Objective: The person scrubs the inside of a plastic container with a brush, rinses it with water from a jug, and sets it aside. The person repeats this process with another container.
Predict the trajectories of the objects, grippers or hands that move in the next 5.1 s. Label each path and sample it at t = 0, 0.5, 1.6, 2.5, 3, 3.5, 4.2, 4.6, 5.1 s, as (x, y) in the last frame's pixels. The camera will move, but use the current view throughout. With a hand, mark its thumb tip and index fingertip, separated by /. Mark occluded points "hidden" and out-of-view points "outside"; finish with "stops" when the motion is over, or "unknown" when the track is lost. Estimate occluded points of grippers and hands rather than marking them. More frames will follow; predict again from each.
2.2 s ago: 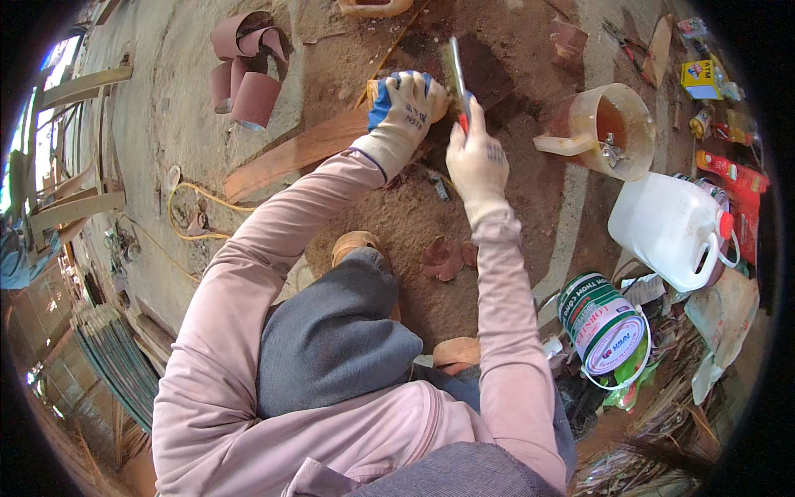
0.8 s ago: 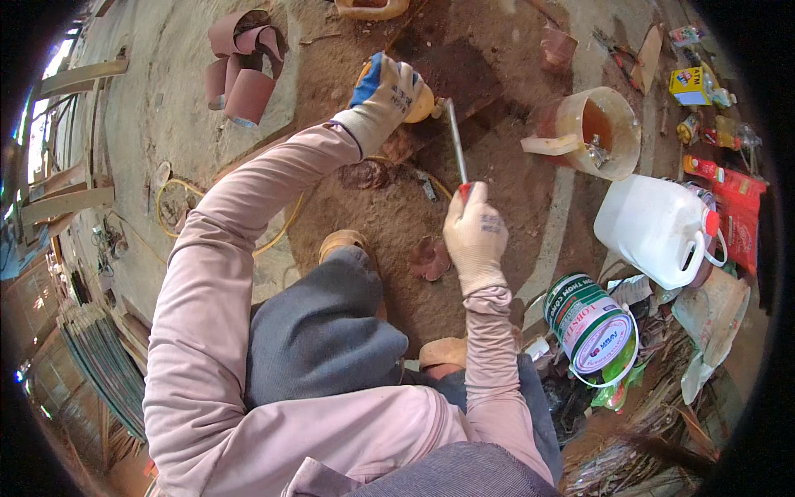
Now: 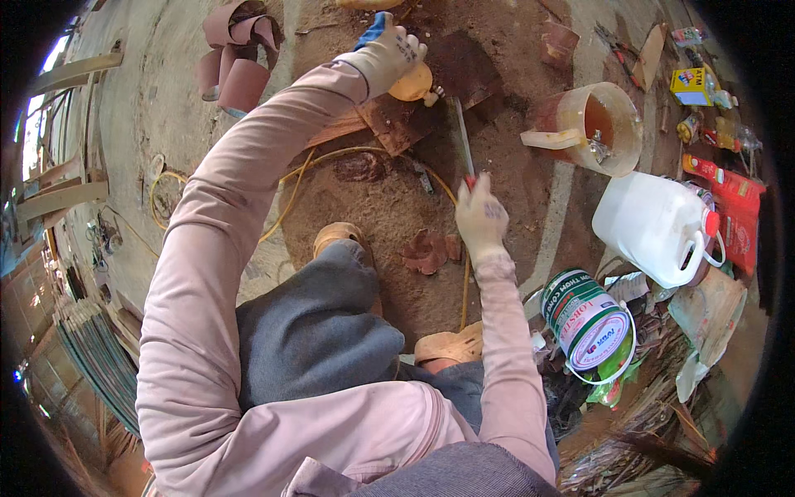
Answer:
stained plastic spray-gun cup: (407, 80) (403, 75) (385, 104) (379, 105) (392, 104) (377, 101) (378, 93) (368, 94) (370, 81)
red-handled wire brush: (465, 147) (472, 139) (467, 72) (447, 93) (444, 91) (431, 131) (420, 92) (414, 99) (459, 121)
left hand: (390, 66)/(413, 49) (391, 62)/(402, 48) (384, 92)/(391, 100) (373, 75)/(391, 96) (388, 74)/(398, 95) (369, 72)/(388, 88) (364, 69)/(394, 79) (358, 71)/(382, 79) (352, 77)/(383, 57)
right hand: (464, 177)/(474, 179) (469, 168)/(480, 169) (456, 107)/(466, 118) (439, 141)/(449, 147) (450, 131)/(462, 134) (435, 162)/(444, 162) (427, 138)/(433, 140) (421, 149)/(430, 152) (461, 161)/(470, 168)

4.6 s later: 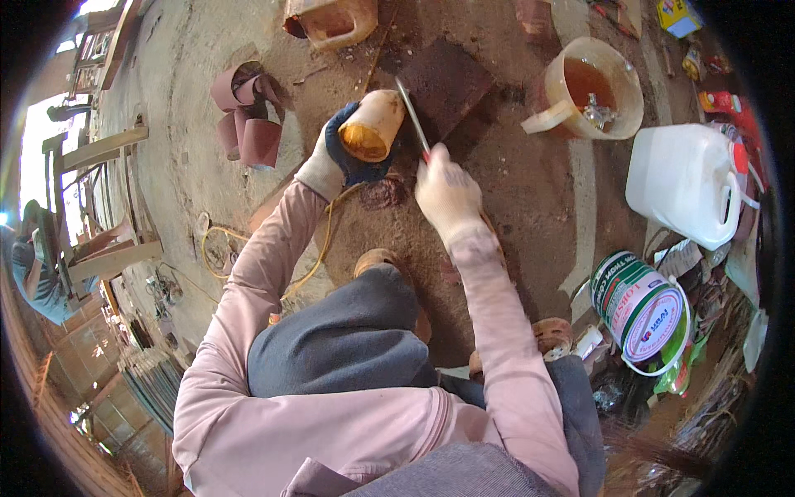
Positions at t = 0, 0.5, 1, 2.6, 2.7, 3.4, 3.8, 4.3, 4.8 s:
stained plastic spray-gun cup: (373, 125) (373, 113) (380, 107) (373, 107) (373, 107) (361, 100) (350, 103) (364, 104) (352, 82)
red-handled wire brush: (414, 119) (459, 130) (442, 165) (439, 100) (431, 95) (411, 109) (410, 80) (411, 65) (382, 75)
left hand: (356, 107)/(382, 108) (356, 113)/(377, 87) (364, 110)/(375, 82) (374, 131)/(377, 83) (376, 134)/(378, 83) (367, 131)/(359, 84) (362, 132)/(353, 89) (374, 136)/(364, 87) (367, 116)/(357, 67)
right hand: (432, 166)/(442, 166) (470, 169)/(482, 173) (450, 201)/(462, 203) (446, 152)/(459, 157) (441, 142)/(455, 146) (425, 157)/(440, 161) (421, 130)/(436, 138) (424, 113)/(435, 124) (399, 125)/(413, 130)

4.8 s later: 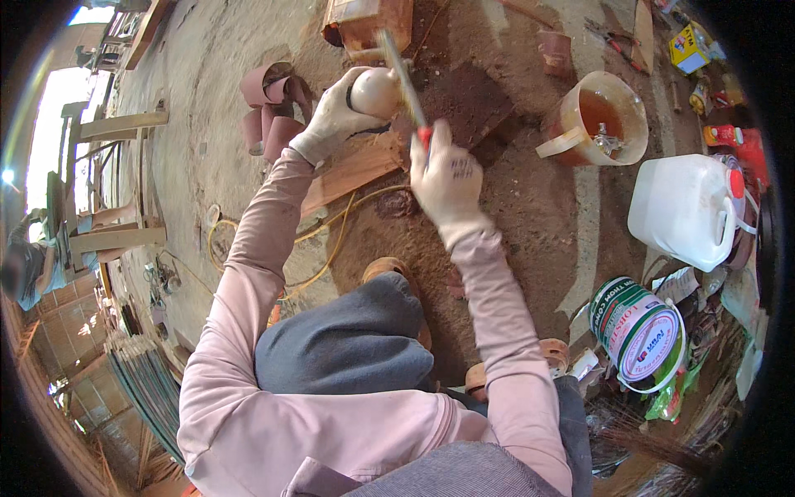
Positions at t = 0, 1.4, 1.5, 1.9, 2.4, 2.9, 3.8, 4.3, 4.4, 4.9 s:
stained plastic spray-gun cup: (375, 93) (371, 117) (367, 118) (354, 129) (374, 132) (387, 143) (384, 162) (367, 177) (368, 176) (356, 164)
red-handled wire brush: (406, 88) (432, 130) (411, 128) (441, 157) (419, 101) (419, 101) (419, 101) (413, 85) (423, 82) (411, 116)
left hand: (386, 127)/(380, 80) (379, 153)/(384, 95) (376, 150)/(378, 99) (369, 154)/(354, 108) (378, 147)/(368, 101) (393, 159)/(384, 115) (390, 187)/(392, 135) (347, 167)/(384, 160) (347, 165)/(383, 154) (328, 142)/(372, 135)
right hand: (418, 136)/(430, 142) (439, 185)/(452, 191) (426, 181)/(440, 187) (446, 194)/(456, 202) (422, 144)/(421, 152) (432, 156)/(427, 176) (466, 124)/(466, 114) (440, 103)/(439, 93) (445, 102)/(449, 93) (417, 151)/(429, 148)

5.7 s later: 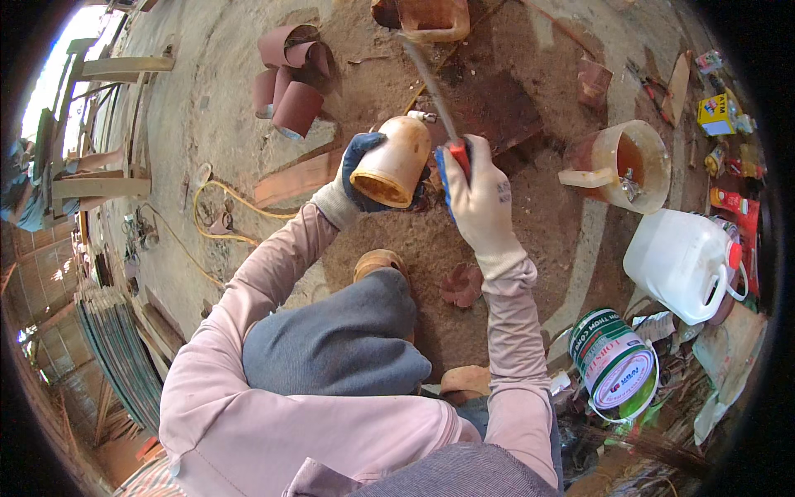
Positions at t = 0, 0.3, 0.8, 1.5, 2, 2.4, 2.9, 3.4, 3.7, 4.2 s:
stained plastic spray-gun cup: (393, 160) (395, 169) (397, 155) (400, 145) (389, 137) (398, 145) (412, 162) (388, 156) stops
red-handled wire brush: (441, 109) (452, 156) (448, 153) (435, 139) (489, 144) (458, 133) (448, 109) (408, 173) (407, 167) (420, 156)
left hand: (367, 125)/(415, 132) (381, 136)/(423, 147) (384, 130)/(415, 132) (395, 145)/(419, 119) (374, 108)/(409, 113) (385, 121)/(414, 133) (404, 135)/(424, 149) (384, 190)/(397, 141) (386, 176)/(401, 144) (388, 137)/(408, 142)
right hand: (445, 157)/(458, 157) (458, 194)/(468, 192) (460, 194)/(471, 194) (448, 180)/(461, 183) (486, 184)/(496, 188) (444, 178)/(460, 179) (451, 150)/(469, 156) (426, 209)/(442, 199) (426, 204)/(438, 203) (430, 196)/(441, 195)

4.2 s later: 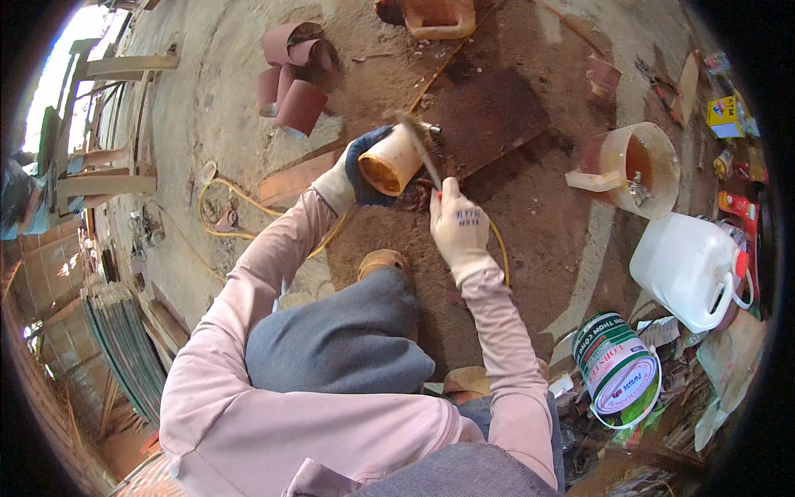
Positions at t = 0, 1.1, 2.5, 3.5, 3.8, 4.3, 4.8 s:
stained plastic spray-gun cup: (394, 158) (403, 122) (401, 132) (388, 125) (382, 110) (354, 93) (367, 103)
red-handled wire brush: (424, 155) (457, 142) (419, 140) (408, 135) (439, 125) (455, 137) (452, 164)
left hand: (391, 136)/(412, 141) (417, 153)/(387, 87) (406, 157)/(391, 104) (388, 145)/(378, 100) (382, 127)/(375, 89) (322, 94)/(356, 89) (338, 101)/(369, 95)
right hand: (433, 196)/(445, 195) (455, 187)/(469, 190) (414, 183)/(425, 184) (401, 181)/(413, 181) (445, 165)/(451, 153) (454, 171)/(485, 152) (522, 336)/(534, 308)

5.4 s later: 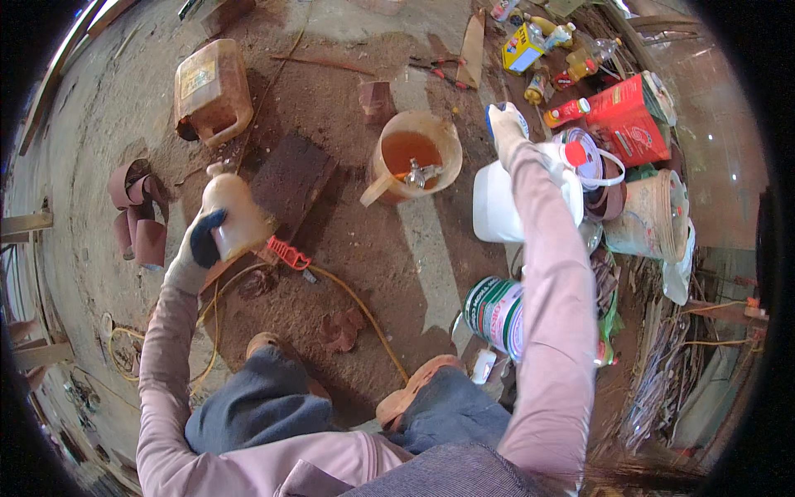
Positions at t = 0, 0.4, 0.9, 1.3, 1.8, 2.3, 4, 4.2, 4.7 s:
stained plastic spray-gun cup: (236, 215) (150, 359) (145, 412) (165, 363) (158, 296) (163, 261) (168, 268) (161, 259) (159, 252)
wooden-handled metal scraper: (540, 117) (540, 117) (481, 46) (483, 72) (317, 80) (231, 279) (219, 264) (214, 266) (239, 291)
left hand: (218, 213)/(230, 198) (130, 358)/(143, 345) (128, 414)/(133, 399) (140, 365)/(156, 344) (132, 292)/(158, 267) (139, 266)/(155, 242) (136, 268)/(153, 237) (133, 262)/(154, 233) (130, 252)/(147, 226)
right hand: (489, 105)/(497, 111) (484, 115)/(513, 110) (486, 111)/(496, 100) (478, 108)/(476, 116) (471, 43)/(456, 45) (244, 320)/(232, 295) (216, 322)/(207, 304) (214, 316)/(204, 297) (235, 332)/(224, 313)

